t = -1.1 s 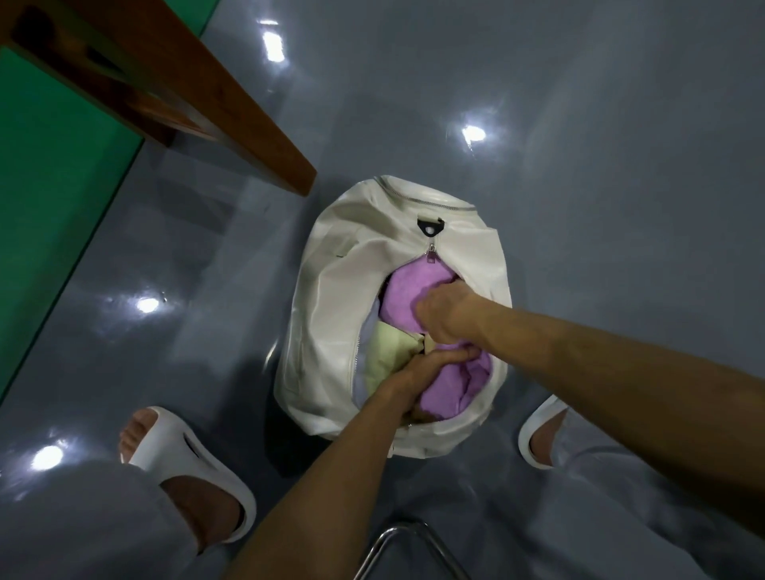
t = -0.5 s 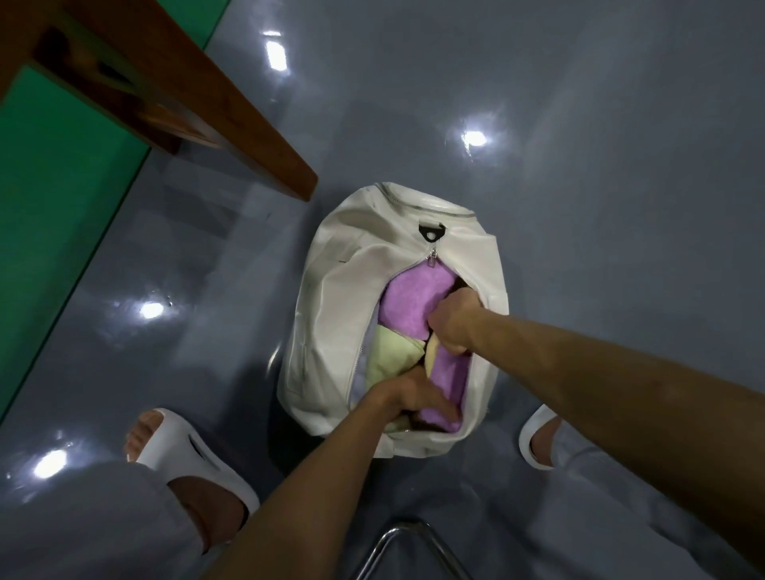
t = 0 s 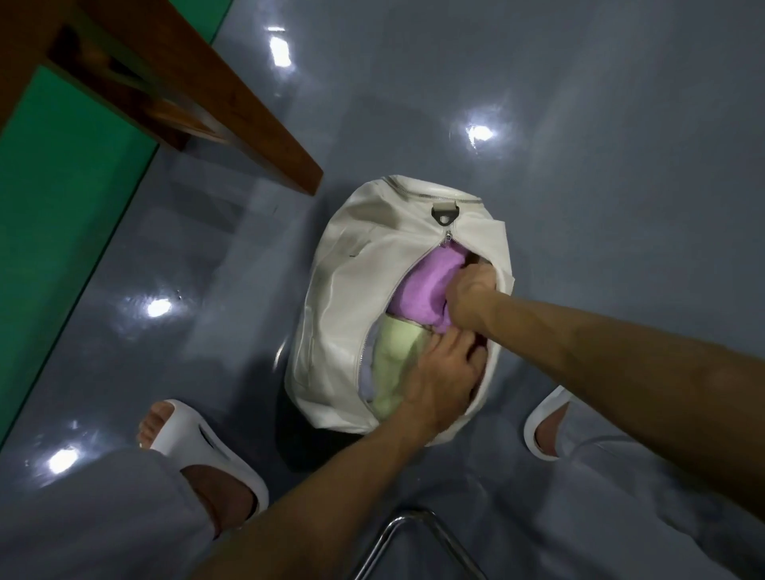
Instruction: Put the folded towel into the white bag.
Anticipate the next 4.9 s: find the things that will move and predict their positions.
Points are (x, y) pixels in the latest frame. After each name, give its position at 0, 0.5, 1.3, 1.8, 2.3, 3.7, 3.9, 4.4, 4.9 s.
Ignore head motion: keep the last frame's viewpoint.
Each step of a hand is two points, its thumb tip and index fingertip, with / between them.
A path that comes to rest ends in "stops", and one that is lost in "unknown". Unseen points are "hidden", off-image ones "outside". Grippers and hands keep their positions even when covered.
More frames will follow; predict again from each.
folded purple towel: (460, 347) (451, 338) (456, 386) (438, 367) stops
left hand: (471, 358)/(476, 348) (464, 389)/(467, 349) unknown
right hand: (458, 306)/(464, 284) (463, 308)/(448, 282) (427, 308)/(440, 257) (382, 303)/(398, 254) (397, 325)/(417, 281) (351, 390)/(361, 329) (359, 383)/(375, 329) (439, 282)/(430, 283) (423, 231)/(419, 240)

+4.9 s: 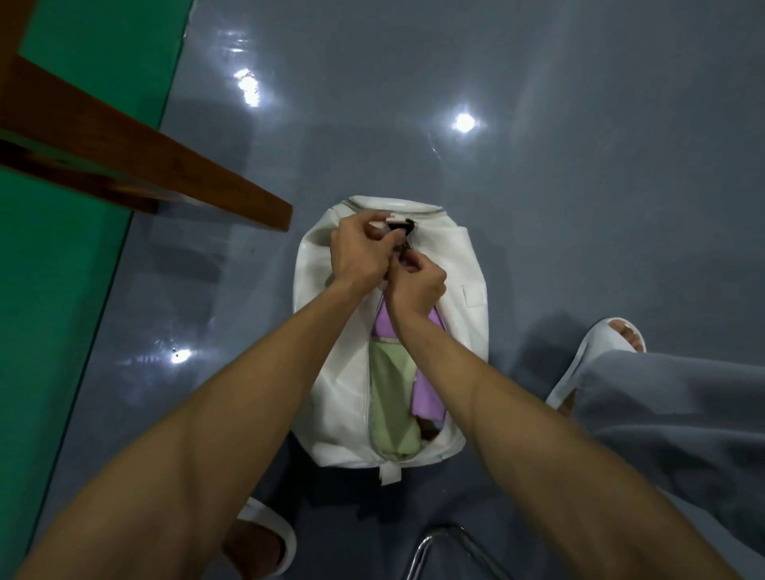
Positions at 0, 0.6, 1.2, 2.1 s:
left hand: (402, 233)/(393, 222) (402, 200)/(402, 210) (415, 286)/(377, 286) (394, 316)/(380, 328)
right hand: (392, 248)/(391, 257) (403, 264)/(389, 271) (406, 317)/(400, 331) (394, 432)/(380, 439)

